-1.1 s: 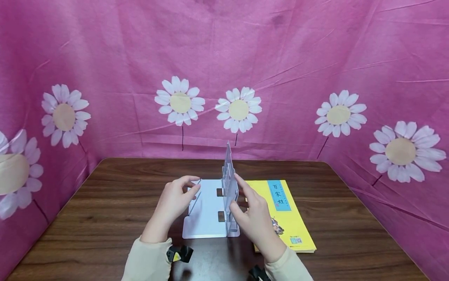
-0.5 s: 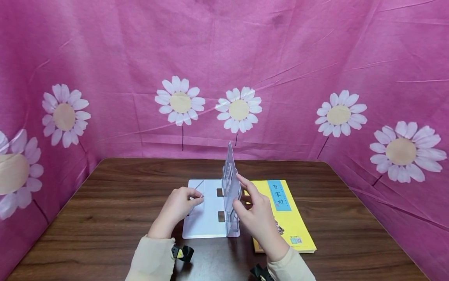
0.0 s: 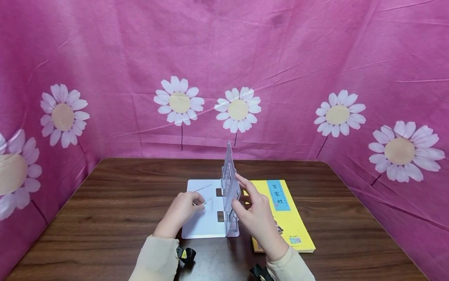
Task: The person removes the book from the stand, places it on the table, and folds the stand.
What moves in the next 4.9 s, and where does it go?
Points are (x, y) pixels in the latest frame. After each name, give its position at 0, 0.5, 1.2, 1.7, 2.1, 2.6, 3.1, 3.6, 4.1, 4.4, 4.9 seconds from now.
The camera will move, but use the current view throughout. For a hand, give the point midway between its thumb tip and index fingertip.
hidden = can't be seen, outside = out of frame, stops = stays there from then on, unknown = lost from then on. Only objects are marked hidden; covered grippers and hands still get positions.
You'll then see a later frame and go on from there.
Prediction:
white unicorn folding book stand: (222, 203) (222, 203) (222, 203) (222, 203) (222, 204) (224, 203) (220, 199) (213, 200) (209, 200) (207, 201) (204, 202)
left hand: (207, 209) (207, 214) (208, 217) (209, 212) (216, 192) (226, 188) (223, 185) (211, 183) (198, 187) (189, 192) (177, 204)

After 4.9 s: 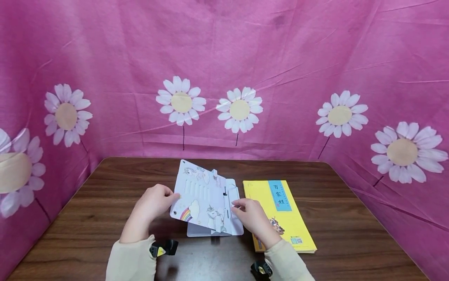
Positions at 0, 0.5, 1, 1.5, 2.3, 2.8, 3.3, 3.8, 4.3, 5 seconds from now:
left hand: (179, 203) (173, 214) (172, 220) (172, 221) (174, 209) (175, 204) stops
right hand: (235, 209) (238, 212) (238, 214) (238, 214) (239, 214) (237, 212) (238, 210) (234, 218) stops

